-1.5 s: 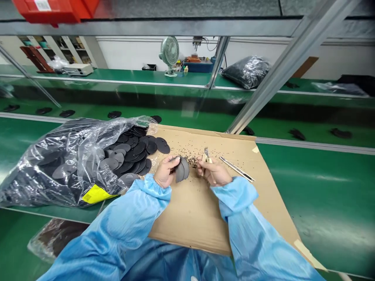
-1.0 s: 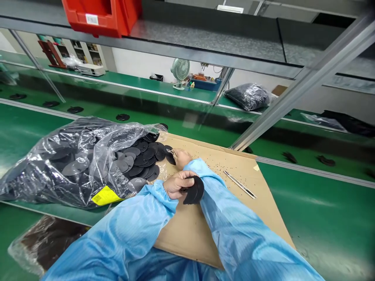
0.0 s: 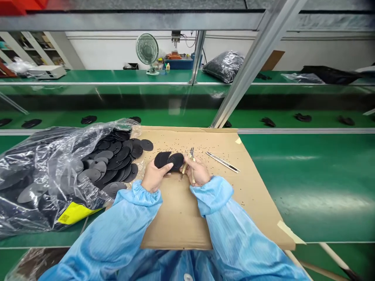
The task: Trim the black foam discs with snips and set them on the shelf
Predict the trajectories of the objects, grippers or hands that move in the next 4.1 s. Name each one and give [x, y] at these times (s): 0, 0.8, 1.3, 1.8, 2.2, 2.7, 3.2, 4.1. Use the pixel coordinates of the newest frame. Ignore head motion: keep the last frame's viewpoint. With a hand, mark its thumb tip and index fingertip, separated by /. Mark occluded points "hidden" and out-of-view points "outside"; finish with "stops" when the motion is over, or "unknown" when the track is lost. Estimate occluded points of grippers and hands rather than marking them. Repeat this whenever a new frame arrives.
cream-handled metal snips: [192, 160] [190, 162] [187, 160] [188, 160] [184, 165] [182, 169] [192, 160] hidden
black layered foam pad: [163, 160] [165, 165] [167, 164] [168, 164] [169, 164] [168, 166] [154, 134] [149, 122]
left hand: [173, 164]/[170, 156] [175, 167]/[173, 158] [173, 166]/[172, 157] [175, 167]/[173, 158] [170, 164]/[171, 160] [171, 167]/[172, 164] [161, 132]/[158, 128] unknown
right hand: [182, 158]/[182, 157] [182, 162]/[183, 159] [176, 164]/[178, 159] [175, 164]/[180, 161] [176, 166]/[175, 163] [177, 167]/[174, 164] [186, 157]/[186, 155] [191, 158]/[189, 155]

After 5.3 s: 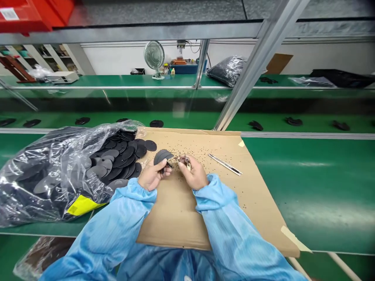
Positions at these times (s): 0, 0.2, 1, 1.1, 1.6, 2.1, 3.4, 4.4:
cream-handled metal snips: [186, 162] [179, 166] [177, 166] [176, 166] [181, 165] [171, 172] [189, 166] [156, 145]
black layered foam pad: [163, 159] [158, 159] [161, 159] [162, 159] [163, 159] [161, 166] [162, 164] [153, 162]
left hand: [169, 162]/[168, 160] [164, 158]/[164, 158] [165, 160]/[166, 161] [165, 160]/[166, 161] [161, 158]/[159, 154] [162, 158]/[165, 159] [162, 157]/[163, 158] [161, 163]/[165, 159]
right hand: [179, 164]/[178, 158] [177, 167]/[176, 161] [181, 170]/[176, 164] [180, 170]/[176, 165] [180, 167]/[177, 163] [173, 176]/[170, 170] [186, 158]/[178, 160] [157, 145]/[153, 144]

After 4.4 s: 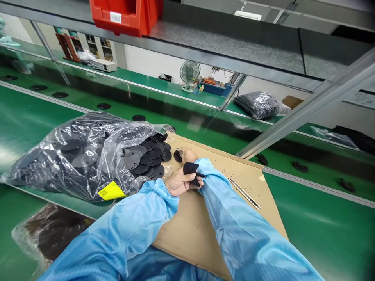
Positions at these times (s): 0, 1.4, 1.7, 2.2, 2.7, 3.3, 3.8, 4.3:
cream-handled metal snips: [181, 153] [216, 181] [214, 181] [213, 182] [214, 183] [211, 188] [209, 189] [224, 182]
black layered foam pad: [192, 173] [184, 173] [184, 173] [185, 176] [184, 176] [186, 174] [188, 176] [179, 153]
thin black foam disc: [178, 156] [206, 178] [206, 178] [209, 180] [209, 181] hidden hidden hidden
left hand: [196, 175]/[196, 172] [202, 179]/[199, 172] [202, 179]/[200, 172] [203, 184]/[203, 178] [203, 183]/[201, 177] [197, 175]/[195, 174] [201, 177]/[198, 177] [194, 155]/[191, 148]
right hand: [181, 154]/[178, 151] [205, 179]/[205, 180] [204, 179]/[203, 179] [202, 181]/[202, 182] [205, 180]/[204, 181] [204, 184]/[200, 178] [206, 185]/[200, 180] [218, 176]/[213, 176]

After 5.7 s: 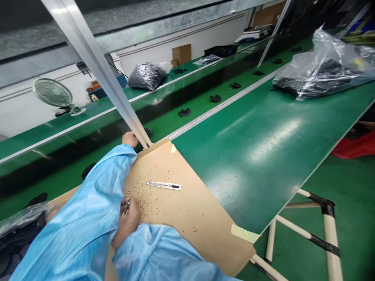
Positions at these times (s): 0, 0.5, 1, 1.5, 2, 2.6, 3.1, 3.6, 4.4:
cream-handled metal snips: hidden [116, 212] [111, 227] [97, 238] [95, 237] [99, 236] [98, 241] [94, 253] [97, 255]
left hand: [143, 137]/[142, 137] [73, 201]/[80, 194] [51, 267]/[75, 238] [59, 252]/[62, 245] [59, 256]/[65, 244] [58, 256]/[62, 239] [59, 246]/[66, 239] [70, 243]/[76, 238] [68, 247]/[77, 239]

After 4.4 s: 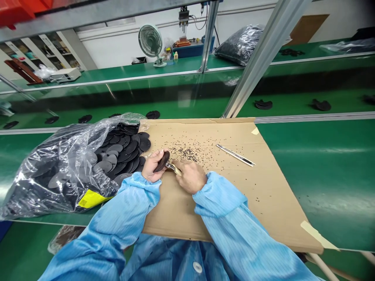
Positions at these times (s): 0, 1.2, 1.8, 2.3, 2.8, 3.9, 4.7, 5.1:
cream-handled metal snips: [173, 168] [182, 160] [193, 153] [149, 138] [158, 132] [191, 152] [188, 153] [185, 160]
black layered foam pad: [162, 162] [143, 156] [170, 156] hidden hidden [170, 156] [170, 155] [172, 157]
thin black foam disc: [145, 144] [145, 144] [145, 144] [141, 144] [149, 140] [177, 155] [175, 155] hidden
left hand: [166, 151]/[167, 151] [153, 149]/[154, 149] [163, 144]/[164, 152] [175, 158]/[171, 155] unknown
right hand: [178, 173]/[172, 164] [178, 161]/[173, 158] [186, 154]/[184, 151] [148, 144]/[152, 139] [154, 139]/[155, 135] [180, 154]/[182, 148] [175, 157]/[179, 153] [178, 158]/[175, 156]

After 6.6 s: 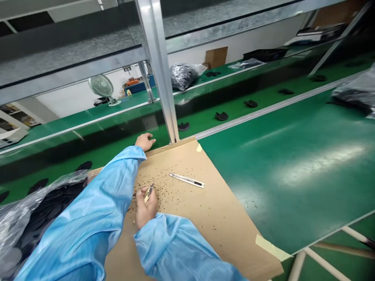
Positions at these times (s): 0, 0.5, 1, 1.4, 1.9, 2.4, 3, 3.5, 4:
cream-handled metal snips: [148, 194] [147, 194] [147, 194] [136, 196] [119, 216] [118, 214] [122, 214] [121, 214] [116, 225]
black layered foam pad: [121, 159] [124, 152] stops
black layered foam pad: [183, 126] [183, 126] [160, 120] [97, 176] [65, 237] [62, 239] [66, 235] [76, 227] [74, 238]
left hand: [155, 140]/[152, 137] [179, 128]/[178, 123] [154, 123]/[152, 120] [103, 166]/[101, 161] [91, 216]/[93, 209] [90, 219]/[94, 209] [93, 218]/[93, 209] [92, 212]/[94, 205] [97, 212]/[101, 206]

